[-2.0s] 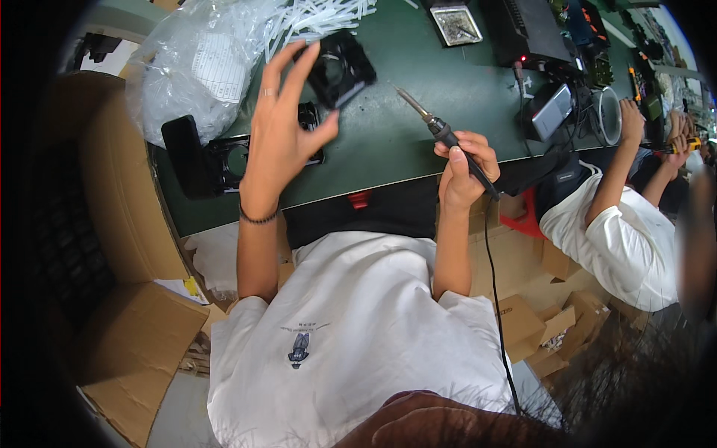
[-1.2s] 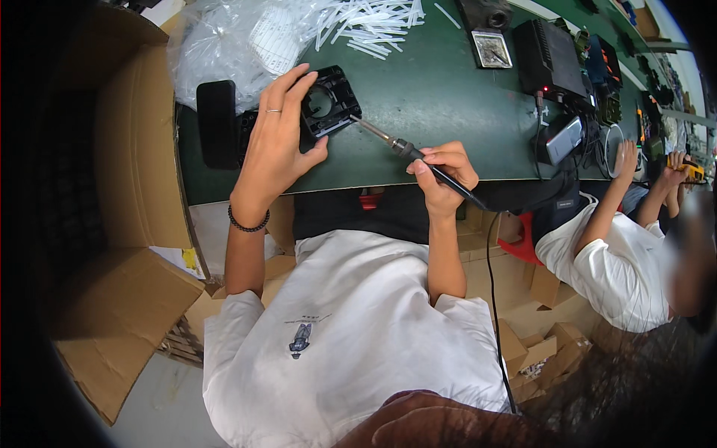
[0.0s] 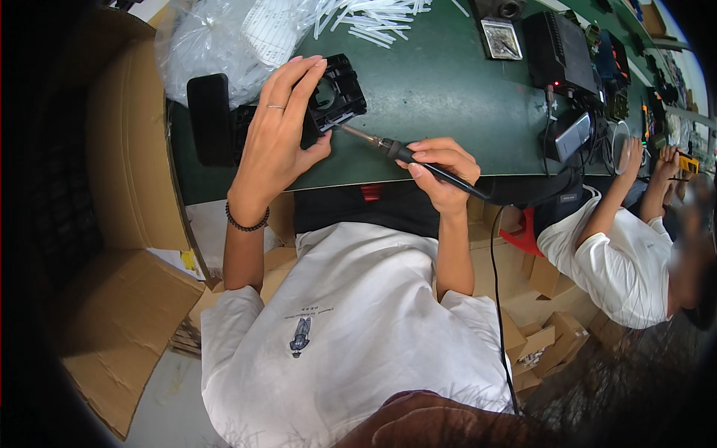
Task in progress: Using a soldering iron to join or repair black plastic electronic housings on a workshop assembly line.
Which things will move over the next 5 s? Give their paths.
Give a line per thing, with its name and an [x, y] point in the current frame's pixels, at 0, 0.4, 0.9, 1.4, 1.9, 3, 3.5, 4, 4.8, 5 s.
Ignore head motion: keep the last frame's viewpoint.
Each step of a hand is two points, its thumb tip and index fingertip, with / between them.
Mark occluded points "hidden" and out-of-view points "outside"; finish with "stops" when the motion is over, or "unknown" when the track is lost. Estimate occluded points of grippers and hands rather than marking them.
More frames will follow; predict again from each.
soldering iron: [398, 151] [395, 153] [443, 130] [449, 127] [438, 134] [442, 140] [419, 133] [419, 133] [418, 133] [413, 136]
black plastic housing: [333, 93] [335, 85] [338, 75] hidden hidden hidden hidden hidden hidden hidden
black plastic housing: [241, 131] [241, 131] [241, 131] [241, 131] [307, 124] [364, 78] [358, 68] stops
right hand: [410, 165]/[414, 153] [407, 166]/[410, 156] [454, 151]/[460, 142] [454, 143]/[460, 135] [447, 148]/[458, 142] [454, 153]/[465, 150] [425, 148]/[439, 145] [422, 149]/[437, 147] stops

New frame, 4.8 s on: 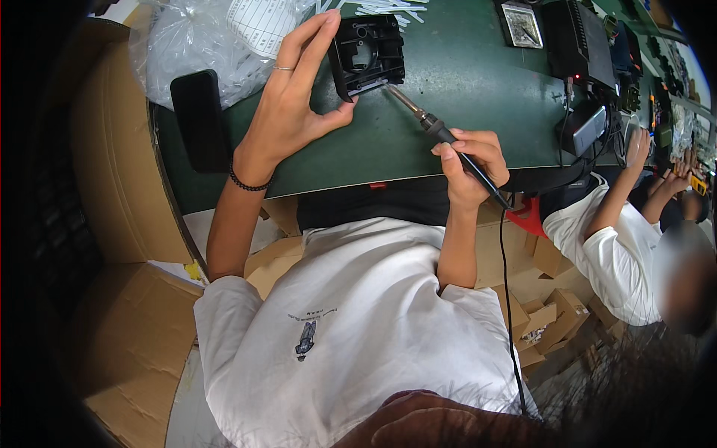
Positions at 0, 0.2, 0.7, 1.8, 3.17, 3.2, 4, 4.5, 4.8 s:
soldering iron: [438, 129] [434, 133] [425, 135] [572, 62] hidden hidden outside stops
black plastic housing: [369, 55] [368, 55] [369, 54] outside stops
black plastic housing: hidden hidden hidden hidden hidden hidden hidden [260, 188] [365, 141]
black plastic housing: hidden hidden hidden hidden hidden hidden hidden [303, 180] [404, 141]
black plastic housing: hidden hidden hidden hidden hidden hidden hidden [354, 176] [447, 137]
left hand: [346, 95]/[344, 15] [346, 95]/[344, 15] [346, 96]/[345, 15] [365, 91]/[326, 13] [54, 262]/[53, 295] [54, 263]/[52, 295] [61, 265]/[63, 300] [335, 168]/[282, 165] [371, 153]/[324, 84]
right hand: [438, 145]/[454, 142] [437, 149]/[453, 144] [430, 152]/[442, 145] [583, 91]/[580, 84] [438, 106]/[446, 78] [439, 106]/[446, 79] [429, 103]/[435, 76] [334, 201]/[352, 63] [396, 142]/[427, 55]

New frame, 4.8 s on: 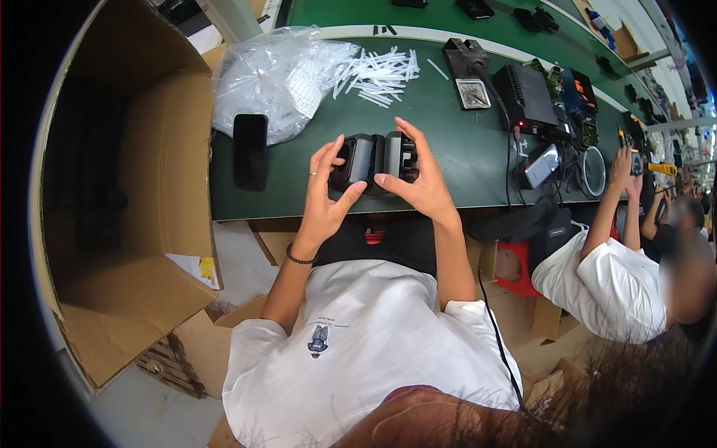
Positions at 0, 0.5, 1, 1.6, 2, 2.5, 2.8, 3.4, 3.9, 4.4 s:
black plastic housing: [354, 161] [320, 158] [341, 148] stops
black plastic housing: [378, 164] [393, 149] stops
black plastic housing: [401, 158] [426, 161] [444, 149] stops
black plastic housing: hidden hidden [113, 188] [129, 180] [261, 176] [312, 168] [306, 166] [311, 161] stops
thin white plastic strip: hidden hidden hidden hidden hidden [372, 99] [373, 104] [318, 185] stops
left hand: [362, 186]/[335, 136] [313, 178]/[299, 147] [177, 152]/[152, 149] [135, 178]/[120, 180] [264, 204]/[269, 171] [315, 198]/[327, 168] [312, 183]/[298, 146] [309, 193]/[309, 176] [300, 199]/[305, 167] [299, 199]/[304, 171]
right hand: [378, 177]/[400, 121] [417, 170]/[429, 134] [446, 156]/[463, 129] [436, 162]/[455, 135] [432, 140]/[435, 129] [379, 101]/[382, 94] [375, 107]/[374, 91] [341, 193]/[328, 182] [334, 204]/[314, 190] [335, 209]/[316, 193]

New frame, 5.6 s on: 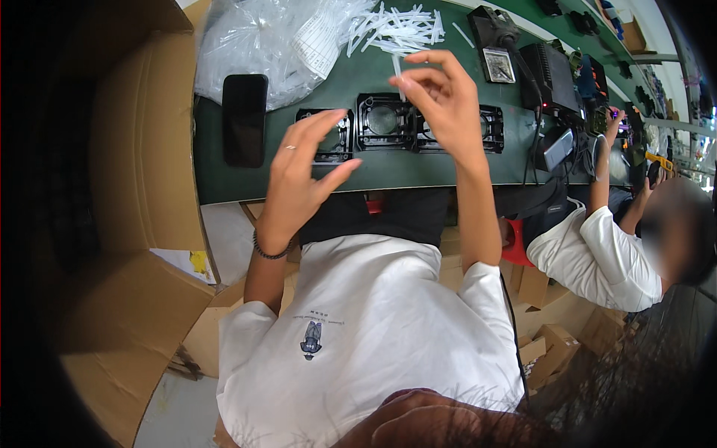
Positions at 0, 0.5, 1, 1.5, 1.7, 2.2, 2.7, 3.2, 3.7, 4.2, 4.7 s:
black plastic housing: [384, 121] [384, 121] [384, 121] [384, 121] [386, 118] [383, 124] [377, 131] [349, 124] stops
thin white plastic strip: [398, 76] [379, 148] [378, 141] [382, 147] [380, 142] hidden hidden hidden hidden hidden hidden
thin white plastic strip: hidden hidden hidden hidden hidden hidden hidden [404, 79] [434, 119] [441, 153] [441, 153]
left hand: [351, 159]/[344, 112] [367, 158]/[370, 138] [353, 158]/[372, 104] [352, 153]/[372, 106] [352, 152]/[372, 105] [350, 154]/[370, 107] [359, 160]/[380, 112] [388, 123]/[401, 78] [422, 123]/[427, 113] [409, 152]/[443, 105] [411, 152]/[444, 106]
right hand: [400, 88]/[403, 73] [401, 165]/[390, 151] [398, 161]/[379, 146] [398, 166]/[380, 148] [406, 163]/[395, 148] [407, 71]/[407, 64] [399, 57]/[404, 50] [425, 81]/[430, 79] [455, 130]/[450, 115] [454, 168]/[435, 150] [452, 167]/[432, 150]

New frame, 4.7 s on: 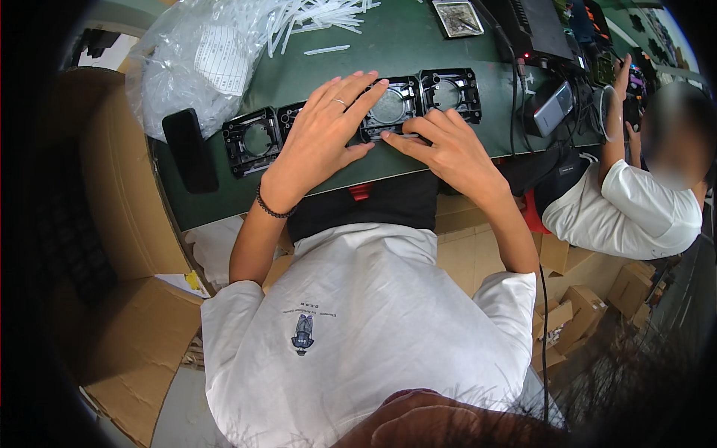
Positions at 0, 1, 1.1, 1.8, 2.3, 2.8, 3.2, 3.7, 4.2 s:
thin white plastic strip: [326, 49] [326, 49] [326, 49] [321, 49] [436, 119] [455, 121] [450, 119] [447, 121] hidden
left hand: [364, 141]/[386, 83] [365, 142]/[388, 82] [364, 141]/[387, 81] [356, 151]/[365, 86] [419, 126]/[421, 113] [427, 123]/[445, 83] [420, 127]/[446, 74] [420, 127]/[449, 76] unknown
right hand: [417, 149]/[388, 135] [410, 155]/[390, 136] [412, 154]/[397, 136] [334, 47]/[329, 33] [445, 124]/[448, 107] [469, 142]/[457, 127] [463, 141]/[443, 125] [460, 143]/[441, 127] [456, 148]/[438, 134]

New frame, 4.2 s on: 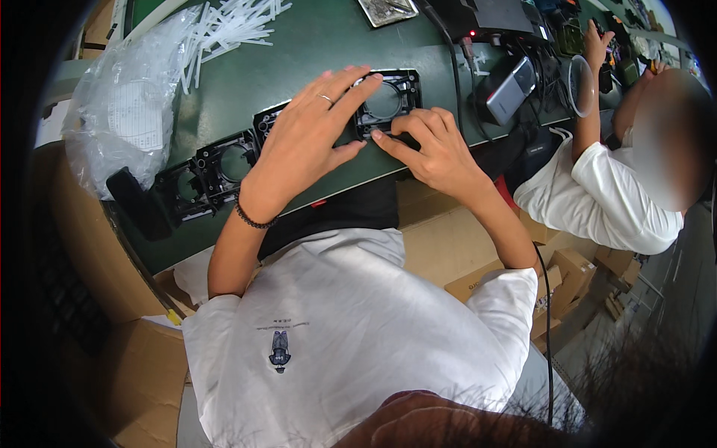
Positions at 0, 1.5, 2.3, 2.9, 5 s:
soldering iron: hidden [435, 6] [409, 121] [410, 123] [366, 137]
black plastic housing: [267, 123] [267, 123] [267, 123] [267, 123] [259, 94]
black plastic housing: [388, 101] [349, 75] [333, 59] [332, 58] hidden
right hand: [400, 151]/[376, 139] [473, 27]/[455, 7] [406, 131]/[424, 127] [407, 135]/[425, 131] [379, 145]/[396, 139]

